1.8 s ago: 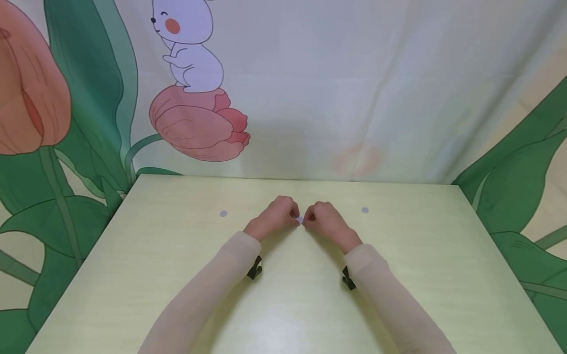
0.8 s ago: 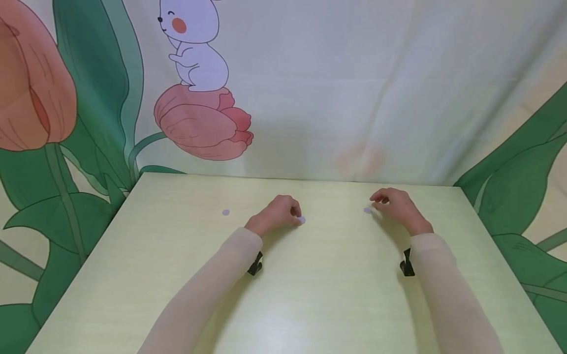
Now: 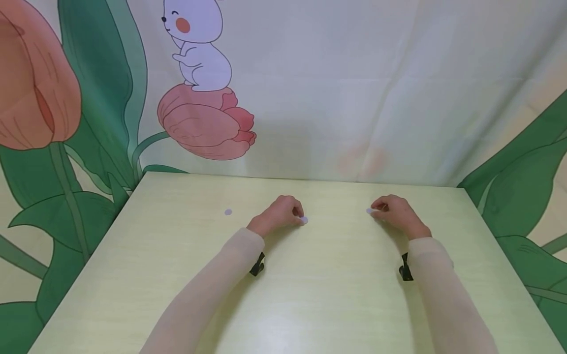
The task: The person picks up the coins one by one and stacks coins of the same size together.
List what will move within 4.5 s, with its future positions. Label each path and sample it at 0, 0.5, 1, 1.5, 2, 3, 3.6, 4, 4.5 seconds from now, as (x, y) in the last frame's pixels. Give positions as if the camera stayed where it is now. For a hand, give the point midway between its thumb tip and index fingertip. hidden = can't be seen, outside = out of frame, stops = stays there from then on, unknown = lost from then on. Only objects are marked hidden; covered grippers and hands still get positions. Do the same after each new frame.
small silver coin: (370, 210) (369, 211) (368, 211) (368, 212) (368, 212) (363, 212) (357, 213) (354, 215) (350, 214)
right hand: (355, 207) (353, 207) (353, 207) (352, 208) (352, 209) (349, 208) (343, 210) (340, 210) (337, 211)

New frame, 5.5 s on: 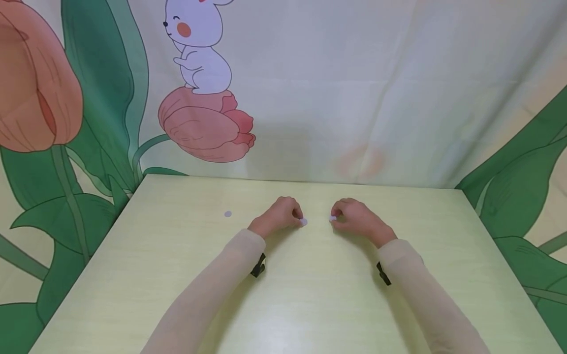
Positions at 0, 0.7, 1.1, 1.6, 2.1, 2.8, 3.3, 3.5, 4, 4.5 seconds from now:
small silver coin: (333, 218) (324, 221) (317, 220) stops
left hand: (295, 217) (295, 217) (295, 218) (294, 218) (295, 217) (294, 217) (295, 217) (294, 217) (265, 209) (219, 201)
right hand: (322, 215) (314, 217) (308, 216) stops

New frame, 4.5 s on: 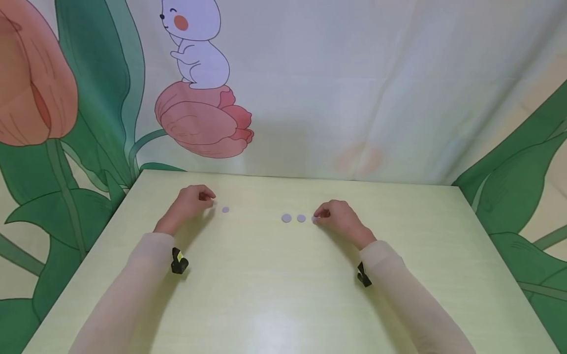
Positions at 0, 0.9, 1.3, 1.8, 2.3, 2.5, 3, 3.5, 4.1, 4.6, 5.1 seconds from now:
small silver coin: (226, 209) (226, 208) (226, 210) (226, 210) (233, 211) (240, 211) (245, 213) (246, 212) (260, 216) (268, 214) (276, 214)
left hand: (217, 198) (226, 206) (226, 206) (227, 207) (233, 208) (239, 208) (244, 209) (244, 209) (257, 212) (264, 211) (271, 211)

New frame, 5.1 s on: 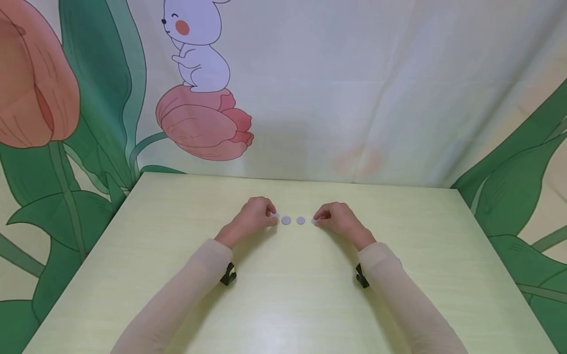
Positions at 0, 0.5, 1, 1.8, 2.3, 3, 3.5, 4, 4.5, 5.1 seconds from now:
small silver coin: (276, 216) (284, 216) (294, 217) (304, 218) (308, 219) (312, 217) (313, 219) stops
left hand: (271, 213) (279, 214) (287, 214) (295, 216) (299, 216) (303, 214) stops

